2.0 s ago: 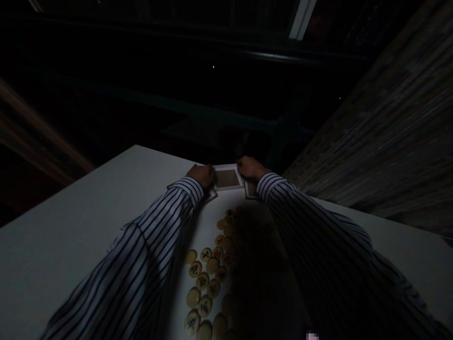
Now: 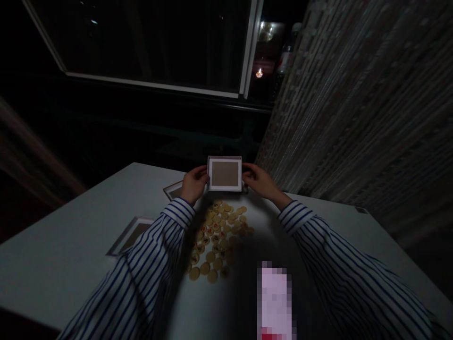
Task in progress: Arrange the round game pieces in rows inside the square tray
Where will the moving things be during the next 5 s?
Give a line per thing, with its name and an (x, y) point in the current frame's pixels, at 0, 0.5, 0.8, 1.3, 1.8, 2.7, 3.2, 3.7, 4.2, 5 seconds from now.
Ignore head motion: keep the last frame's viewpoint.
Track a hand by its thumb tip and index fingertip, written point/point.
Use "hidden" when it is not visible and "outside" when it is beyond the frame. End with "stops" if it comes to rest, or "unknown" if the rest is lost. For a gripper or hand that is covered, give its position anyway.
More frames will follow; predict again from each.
small white square tray with brown base: (225, 174) (254, 197) (271, 216) (281, 231) (280, 239) (281, 243) (281, 245) (281, 244) stops
left hand: (209, 176)/(208, 166) (236, 196)/(235, 186) (253, 214)/(254, 205) (263, 235)/(260, 223) (265, 243)/(264, 232) (262, 259)/(259, 254) (262, 261)/(261, 256) (265, 261)/(263, 257) (267, 259)/(267, 246) (261, 259)/(260, 248)
right hand: (242, 178)/(240, 164) (276, 211)/(274, 195) (294, 231)/(289, 213) (302, 245)/(296, 232) (301, 249)/(294, 239) (289, 271)/(281, 270) (288, 273)/(279, 274) (292, 272)/(284, 272) (300, 265)/(292, 255) (299, 266)/(289, 257)

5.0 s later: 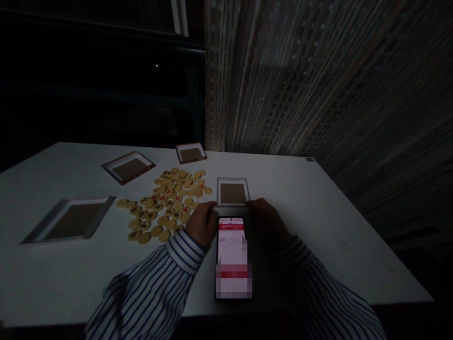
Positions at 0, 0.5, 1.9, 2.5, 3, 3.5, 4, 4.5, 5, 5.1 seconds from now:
round wooden game piece: hidden hidden hidden hidden hidden (178, 218) (195, 197) (219, 183) (227, 191) (227, 190)
left hand: (215, 211)/(216, 203) (215, 214)/(218, 206) (180, 235)/(178, 222) (181, 233)/(180, 222) (180, 232)/(180, 223) (176, 227)/(179, 215) (194, 204)/(194, 192) (220, 187)/(221, 178) (230, 195)/(228, 187) (230, 194)/(228, 188)
right hand: (252, 211)/(244, 206) (252, 205)/(249, 196) (198, 220)/(193, 218) (201, 229)/(194, 223) (202, 225)/(196, 219) (217, 209)/(211, 205) (244, 197)/(237, 192) (247, 195)/(241, 191) (244, 191)/(239, 188) (241, 189)/(236, 186)

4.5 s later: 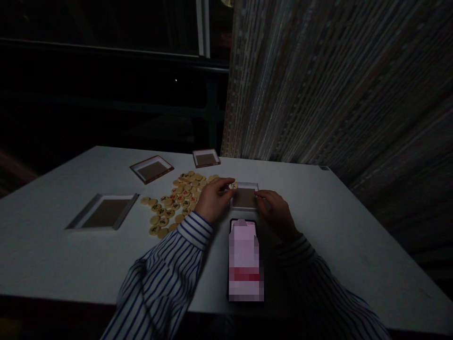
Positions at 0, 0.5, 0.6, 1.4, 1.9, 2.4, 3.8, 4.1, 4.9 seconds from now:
round wooden game piece: (233, 186) (240, 194) (239, 193) (245, 195) (250, 195) (257, 199) (257, 202) stops
left hand: (234, 190)/(235, 181) (242, 198)/(240, 191) (243, 198)/(241, 192) (244, 198)/(246, 194) (234, 195)/(236, 193) (231, 199)/(234, 196) stops
right hand: (259, 199)/(253, 195) (256, 195)/(251, 192) (253, 193)/(249, 190) (249, 201)/(243, 195) (252, 201)/(250, 194) (259, 204)/(258, 200) (260, 207)/(254, 203) stops

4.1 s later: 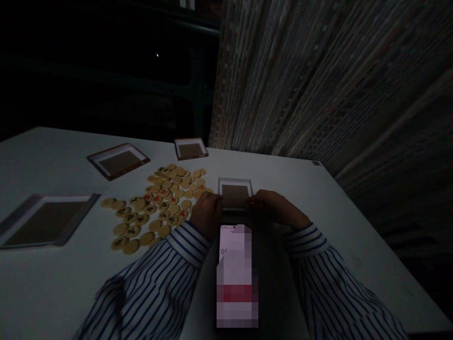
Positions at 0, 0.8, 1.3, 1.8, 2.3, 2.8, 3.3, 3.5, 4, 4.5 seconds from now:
left hand: (219, 200)/(222, 197) (219, 200)/(222, 198) (219, 200)/(222, 198) (219, 200)/(222, 198) (219, 200)/(222, 199) (218, 200)/(223, 198) (219, 200)/(222, 197) (218, 200)/(221, 197) (195, 180)/(195, 176) (147, 195)/(148, 187)
right hand: (253, 208)/(246, 205) (255, 209)/(247, 206) (256, 208)/(247, 203) (257, 209)/(248, 205) (256, 210)/(247, 203) (257, 214)/(248, 206) (257, 212)/(248, 202) (256, 211)/(248, 199) (260, 194)/(256, 192) (261, 194)/(257, 191)

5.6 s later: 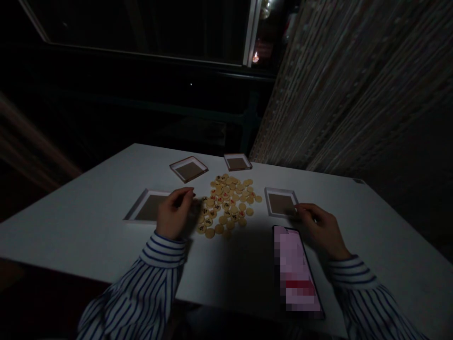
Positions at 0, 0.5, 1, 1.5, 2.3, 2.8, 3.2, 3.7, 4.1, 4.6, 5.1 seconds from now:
round wooden game piece: hidden hidden hidden hidden hidden hidden (206, 210) (213, 197) (213, 195) (219, 194) (240, 196)
left hand: (192, 192)/(193, 189) (203, 187)/(204, 185) (204, 194)/(206, 196) (205, 199)/(208, 197) (201, 199)/(206, 197) (201, 198)/(206, 196) (202, 195)/(204, 192) (211, 198)/(211, 195) (213, 195)/(211, 194) (219, 193)/(217, 190) (241, 194)/(238, 191)
right hand: (299, 210)/(295, 208) (286, 209)/(281, 209) (258, 211)/(251, 209) (235, 215)/(230, 215) (214, 217)/(214, 216) (214, 215)/(216, 214) (215, 210)/(217, 207) (213, 201)/(213, 194) (221, 202)/(218, 195) (244, 200)/(240, 193) (267, 201)/(262, 196)

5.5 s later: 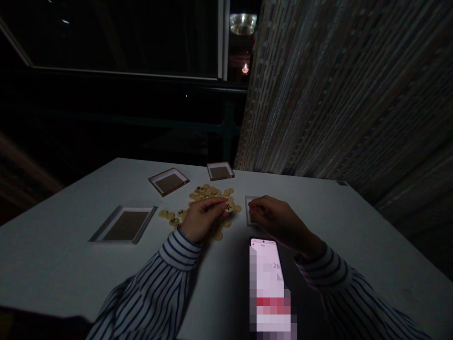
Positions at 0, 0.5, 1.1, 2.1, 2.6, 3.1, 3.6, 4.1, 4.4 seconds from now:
round wooden game piece: (229, 207) (246, 205) (252, 212) (263, 215) (270, 211) (271, 214) (269, 219) hidden hidden
left hand: (228, 205)/(228, 200) (246, 203)/(245, 200) (252, 212)/(252, 210) (264, 214)/(260, 213) (255, 215)/(256, 213) (248, 217)/(251, 214) (249, 218)/(252, 216) (250, 219)/(251, 217) (251, 222)/(252, 217)
right hand: (253, 212)/(249, 208) (274, 209)/(269, 207) (284, 219)/(280, 215) (270, 225)/(262, 213) (272, 218)/(267, 210) (274, 215)/(271, 217) (269, 221)/(269, 223) stops

